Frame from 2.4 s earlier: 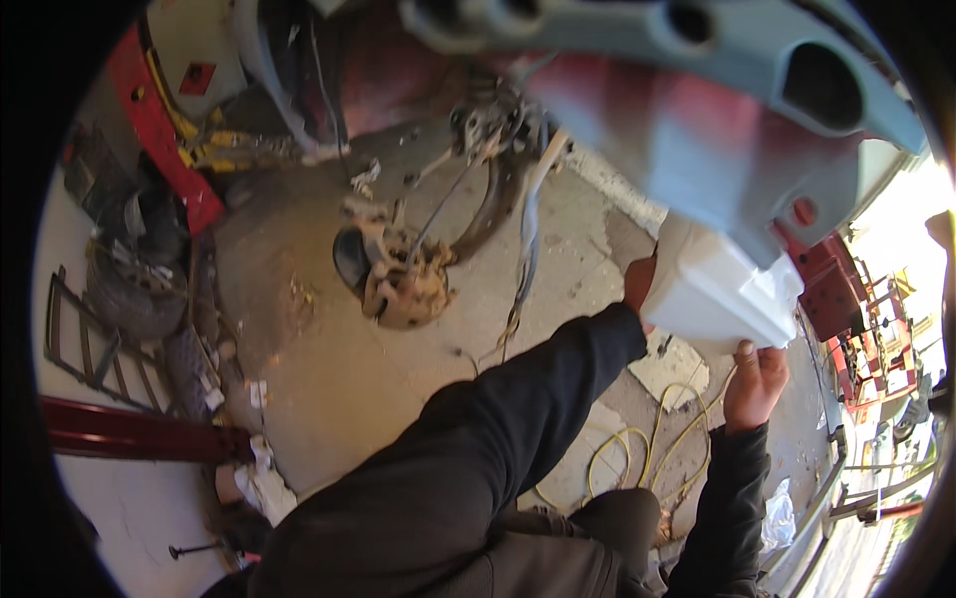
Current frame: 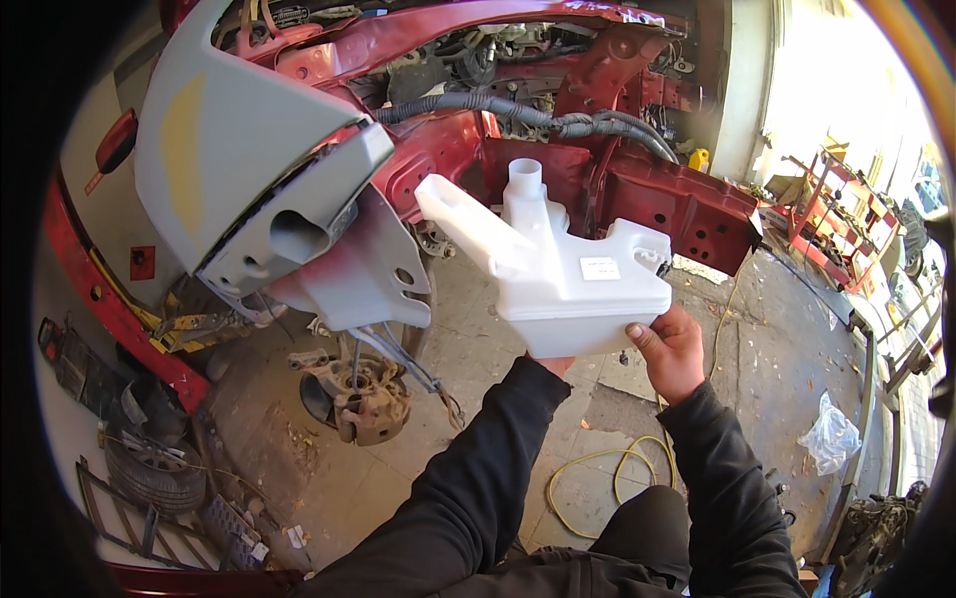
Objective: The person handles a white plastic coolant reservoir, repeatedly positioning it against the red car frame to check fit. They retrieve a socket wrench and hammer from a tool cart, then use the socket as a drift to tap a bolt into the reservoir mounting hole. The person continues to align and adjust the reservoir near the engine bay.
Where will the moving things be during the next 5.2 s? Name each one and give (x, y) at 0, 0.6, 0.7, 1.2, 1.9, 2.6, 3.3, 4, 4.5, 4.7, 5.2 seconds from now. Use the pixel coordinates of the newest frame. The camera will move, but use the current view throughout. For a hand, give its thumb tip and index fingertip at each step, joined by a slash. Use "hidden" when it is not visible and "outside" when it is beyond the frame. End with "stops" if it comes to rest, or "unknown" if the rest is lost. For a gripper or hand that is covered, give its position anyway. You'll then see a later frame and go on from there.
white plastic coolant reservoir: (565, 281) (550, 277) (545, 276) (538, 276) (541, 276) (547, 272) (556, 262) (505, 252) (503, 250) (524, 263) (555, 265)
right hand: (629, 329)/(628, 306) (617, 325)/(620, 305) (616, 324)/(619, 304) (611, 328)/(618, 302) (601, 337)/(614, 307) (612, 360)/(631, 309) (636, 351)/(654, 274) (630, 484)/(606, 493) (656, 505)/(667, 504) (646, 450)/(655, 441) (635, 341)/(637, 270)

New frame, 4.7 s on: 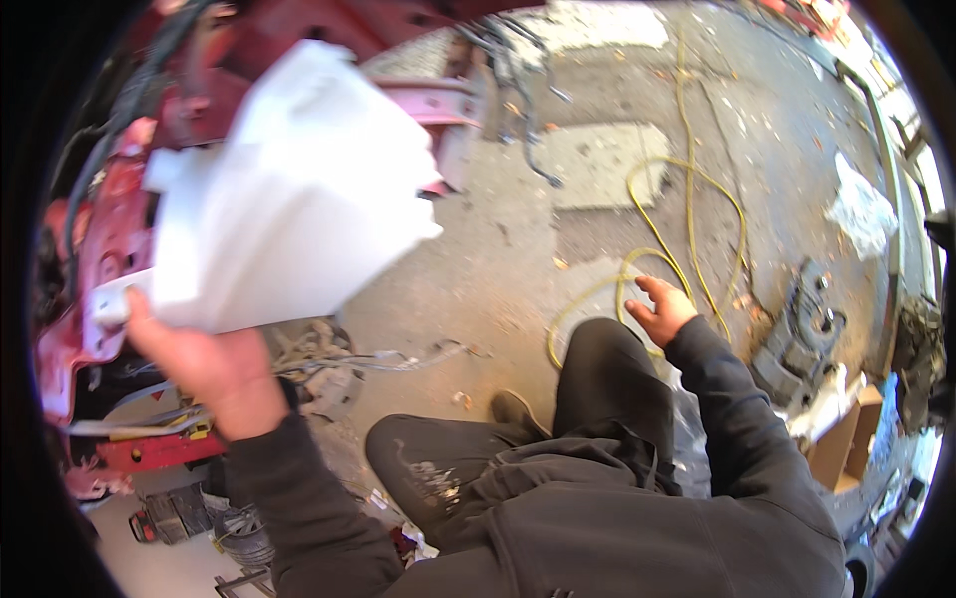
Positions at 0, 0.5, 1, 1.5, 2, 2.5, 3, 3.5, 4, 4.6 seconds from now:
white plastic coolant reservoir: (291, 202) (353, 238) (404, 185) (388, 175) (384, 181) (390, 200) (381, 204) (387, 195) (397, 180) (443, 212)
left hand: (133, 296)/(168, 237) (166, 306)/(200, 250) (207, 284)/(217, 228) (190, 286)/(210, 235) (192, 281)/(202, 252) (185, 275)/(191, 259) (150, 267)/(172, 273) (166, 274)/(174, 262) (186, 265)/(184, 245) (273, 349)/(233, 260)
right hand: (628, 305)/(640, 283) (418, 253)/(435, 102) (426, 152)/(405, 167) (405, 258)/(410, 121) (394, 274)/(428, 127) (417, 202)/(422, 133) (432, 270)/(421, 138) (456, 267)/(426, 125) (438, 261)/(415, 141) (478, 163)/(464, 150)

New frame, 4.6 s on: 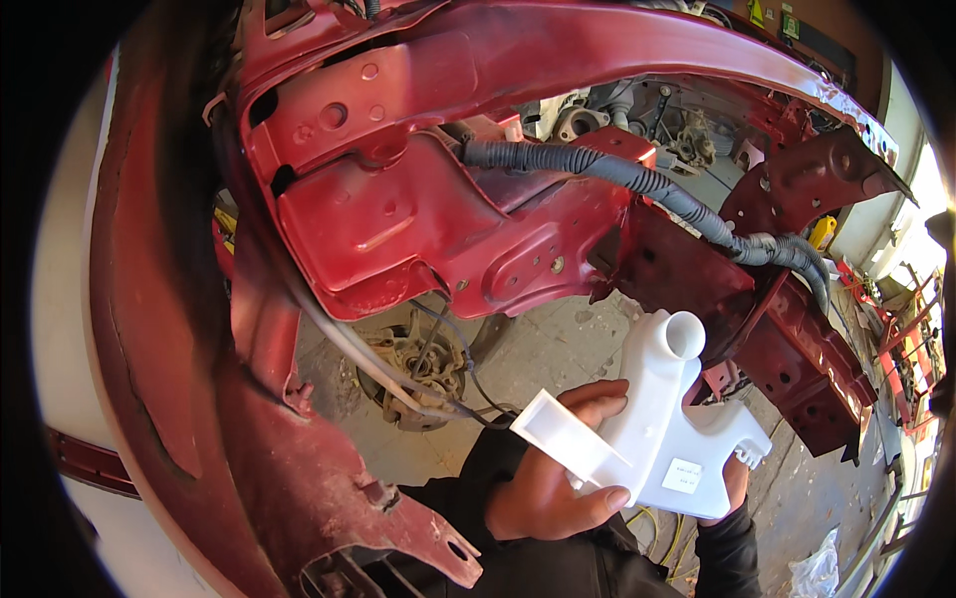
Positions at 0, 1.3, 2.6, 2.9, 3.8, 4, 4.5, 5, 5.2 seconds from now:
left hand: (626, 495)/(621, 394) (600, 522)/(618, 381) outside (721, 597)/(716, 584) (871, 376)/(860, 371) (890, 355)/(882, 351) (927, 293)/(922, 290) (948, 288)/(945, 284) (946, 286)/(942, 282)
right hand: (715, 448)/(706, 420) (683, 486)/(694, 450) outside outside unknown

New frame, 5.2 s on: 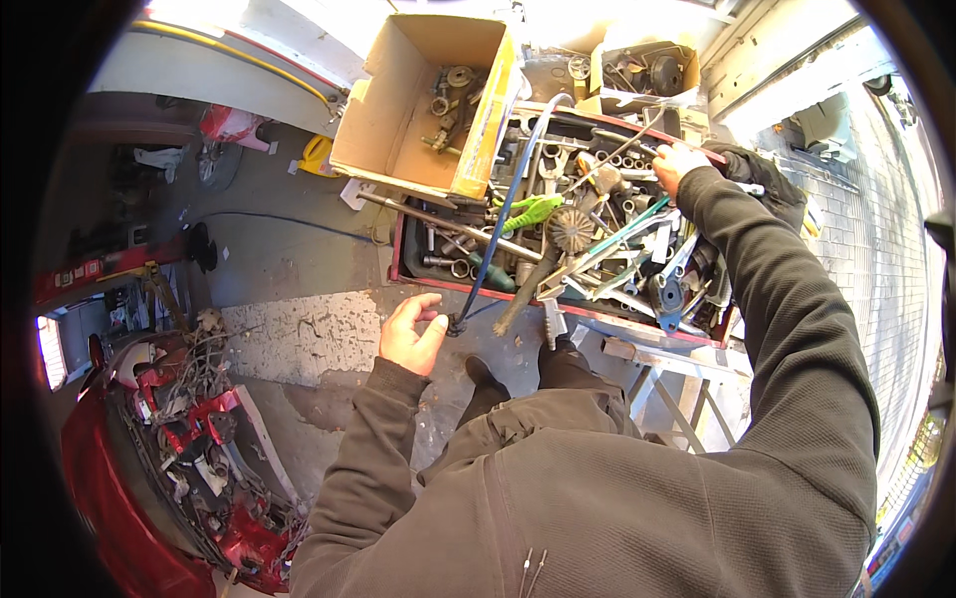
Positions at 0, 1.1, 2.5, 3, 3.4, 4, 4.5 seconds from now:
metal socket wrench: hidden hidden (379, 356) (414, 397) (443, 421) (397, 388) (403, 399)
open yellow cardboard box of parts: (429, 111) (429, 111) (429, 111) (429, 111) (429, 111) (468, 112) (495, 102)
left hand: (442, 322)/(436, 298) (419, 197)/(421, 160) (382, 383)/(370, 393) (412, 417)/(412, 421) (448, 440)/(449, 448) (407, 409)/(409, 415) (410, 420)/(413, 423)
right hand: (665, 179)/(663, 171) (700, 207)/(710, 207) (555, 419)/(570, 412) (589, 472)/(599, 469) (580, 444)/(594, 439) (541, 119)/(533, 127) (543, 111)/(537, 121)

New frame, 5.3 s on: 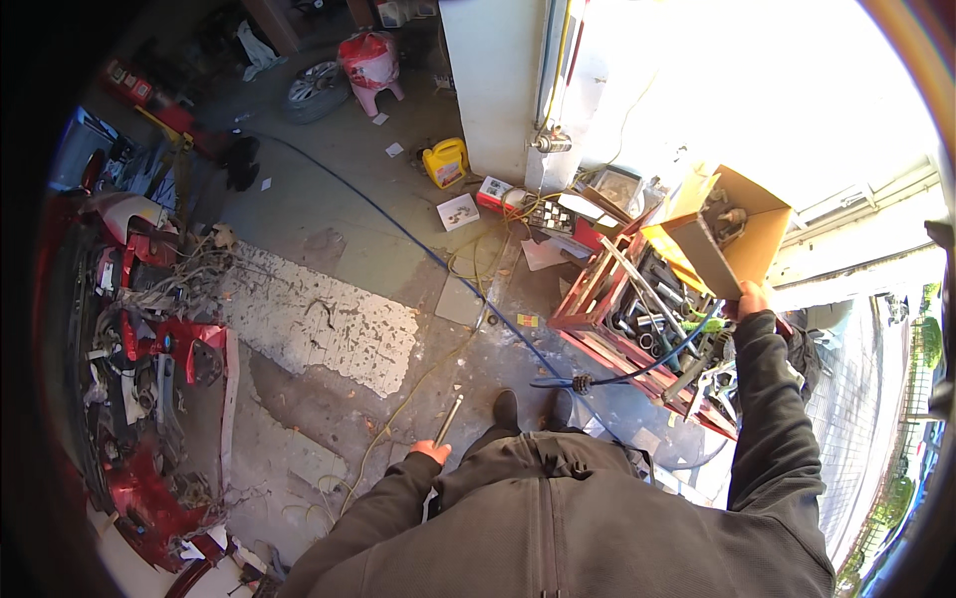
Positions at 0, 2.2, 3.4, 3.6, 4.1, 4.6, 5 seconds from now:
metal socket wrench: (447, 422) (460, 427) (515, 488) (516, 478) (600, 399) (536, 456) (508, 422)
open yellow cardboard box of parts: (720, 232) (685, 230) stops
left hand: (450, 447)/(440, 457) (445, 443)/(440, 439) (510, 492)/(497, 485) (512, 481)/(500, 475) (591, 411)/(579, 408) (524, 463)/(509, 458) (493, 435)/(477, 434)
right hand: (742, 280)/(730, 285) (614, 527)/(617, 523) (525, 536)/(534, 530) (528, 535)/(537, 531) (529, 528)/(535, 525) (581, 519)/(588, 513) (699, 455)/(707, 446)

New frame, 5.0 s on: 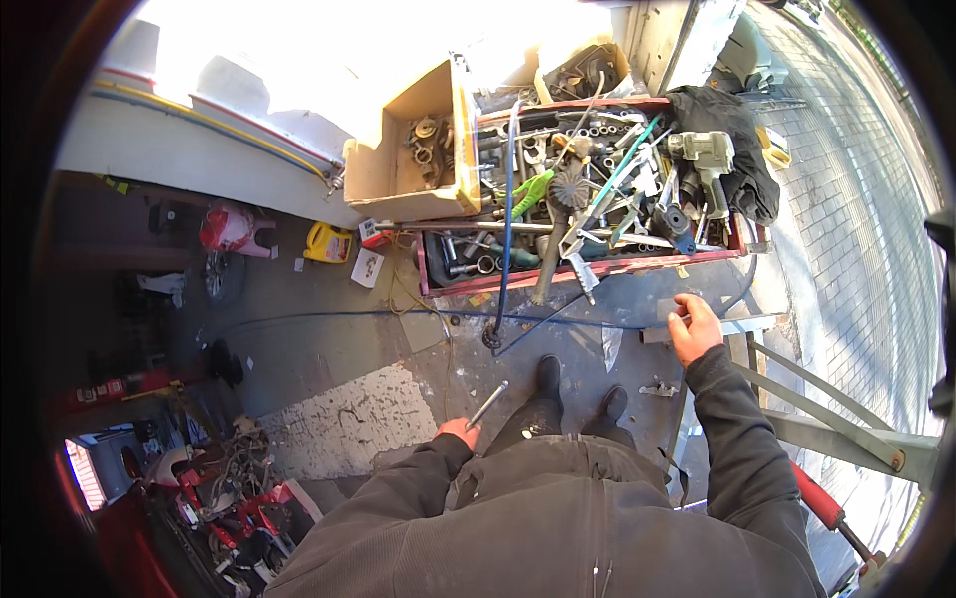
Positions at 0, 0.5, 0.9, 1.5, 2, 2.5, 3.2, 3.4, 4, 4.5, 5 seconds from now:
metal socket wrench: (487, 405) (467, 399) (465, 425) (448, 477) (443, 507) (572, 467) (550, 565) (551, 574) outside outside outside
left hand: (478, 425)/(470, 432) (470, 420)/(466, 431) (470, 445)/(471, 454) (457, 494)/(463, 499) (455, 505)/(470, 503) (565, 456)/(581, 445) (549, 562)/(561, 553) (548, 572)/(562, 563) outside outside outside
right hand: (672, 318)/(677, 301) (563, 342)/(565, 326) (588, 383)/(589, 367) (519, 370)/(519, 356) (363, 354)/(362, 348) (370, 461)/(368, 457) (405, 536)/(403, 530) (418, 578)/(417, 574) outside outside outside

